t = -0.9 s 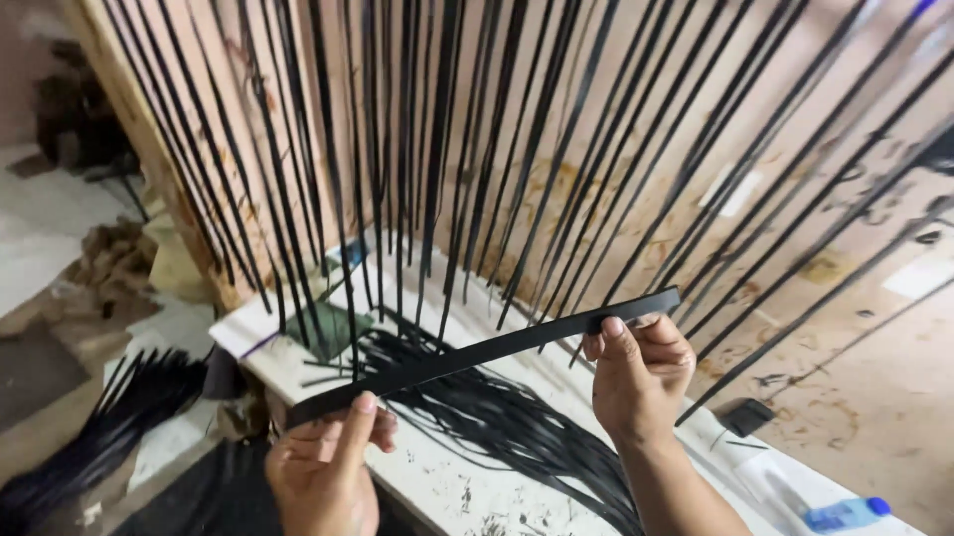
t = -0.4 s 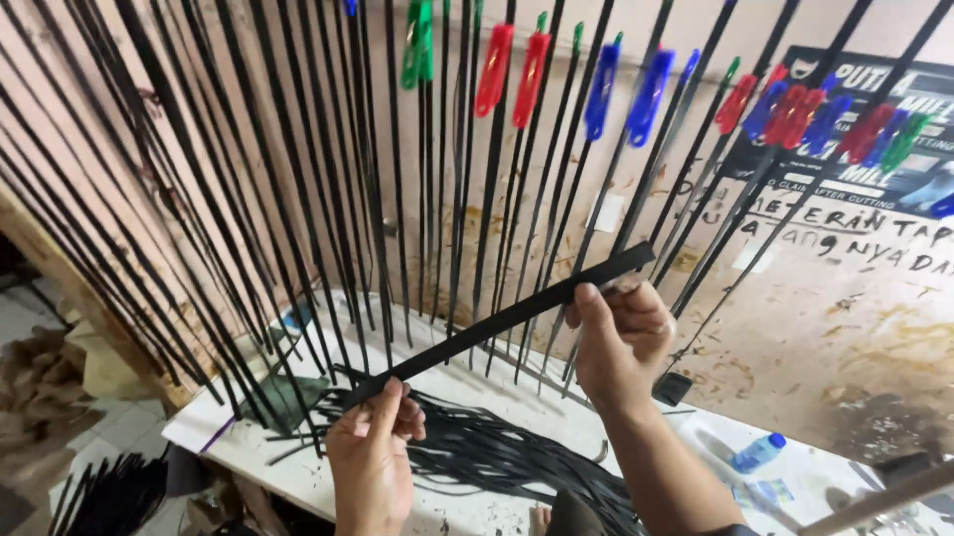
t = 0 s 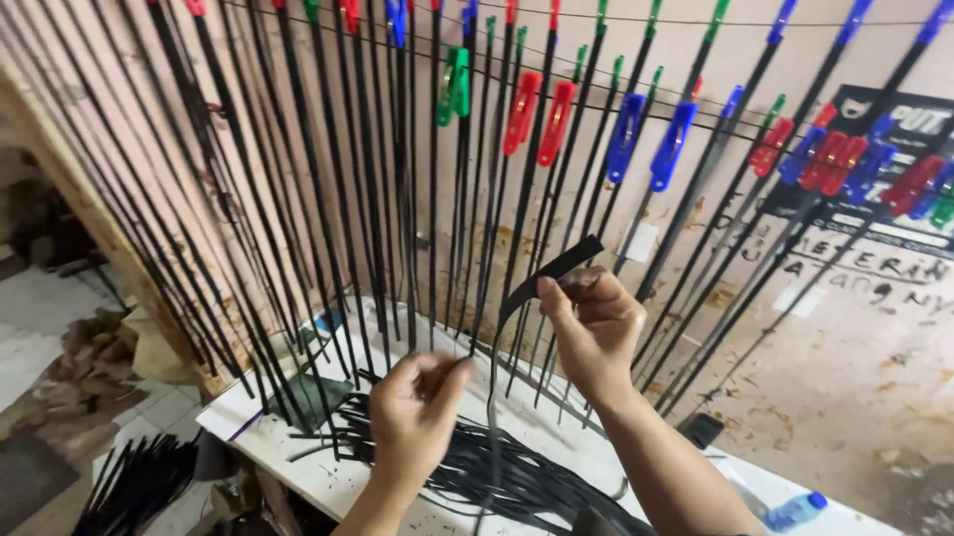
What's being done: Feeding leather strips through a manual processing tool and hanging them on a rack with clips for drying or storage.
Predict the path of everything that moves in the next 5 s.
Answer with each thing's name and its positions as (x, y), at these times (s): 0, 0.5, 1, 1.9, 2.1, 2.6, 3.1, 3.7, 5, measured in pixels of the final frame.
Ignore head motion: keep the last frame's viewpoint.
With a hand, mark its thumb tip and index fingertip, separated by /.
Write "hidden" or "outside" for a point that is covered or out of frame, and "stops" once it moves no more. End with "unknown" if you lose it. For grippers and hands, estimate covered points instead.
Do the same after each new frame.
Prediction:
black leather strip: (493, 402) (476, 405) (501, 328) (589, 270) (593, 263) (591, 259) (588, 262) (533, 252) (440, 229)
red plastic clip: (771, 146) (771, 146) (771, 146) (693, 88) (681, 95) (665, 104) (661, 99) (572, 78) (455, 51)
left hand: (471, 374)/(468, 372) (500, 296)/(500, 292) (538, 248)/(530, 242) (608, 207)/(609, 206) (618, 202)/(624, 198) (624, 196)/(631, 192) (616, 197)/(630, 184) (531, 255)/(544, 231) (451, 257)/(452, 228)
right hand: (546, 285)/(557, 292) (498, 274)/(514, 278) (723, 195)/(761, 171) (679, 108)/(693, 77) (674, 101)/(690, 72) (672, 87)/(683, 80) (666, 89)/(669, 79) (582, 60)/(583, 61) (482, 6)/(493, 26)

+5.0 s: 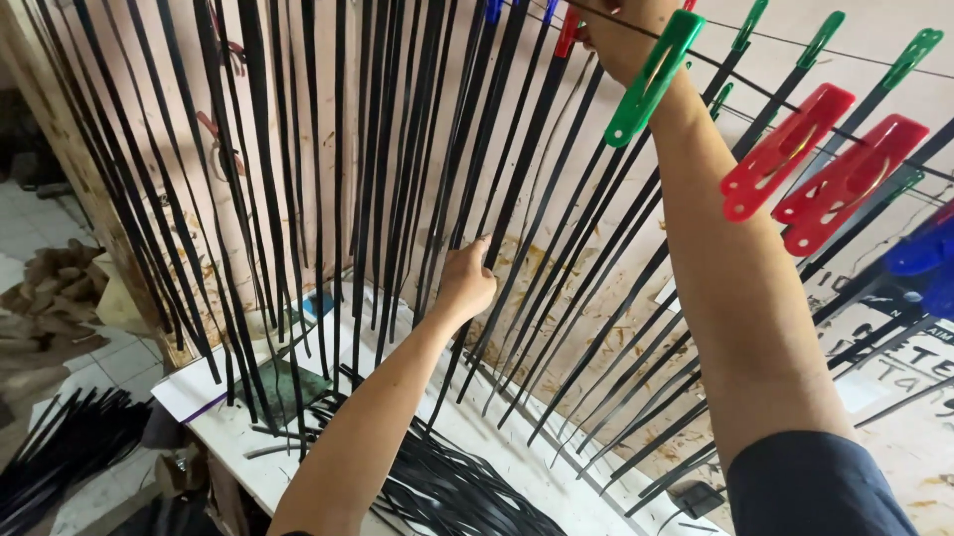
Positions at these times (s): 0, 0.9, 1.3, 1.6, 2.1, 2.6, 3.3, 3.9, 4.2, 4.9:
black leather strip: (489, 250) (466, 357) (466, 357) (466, 357) hidden hidden hidden hidden hidden hidden
left hand: (484, 277)/(490, 242) (508, 442)/(517, 409) (507, 535)/(513, 500) outside/(517, 529) outside outside outside outside outside outside
right hand: outside/(610, 11) (585, 422)/(591, 410) outside outside outside outside outside outside outside outside

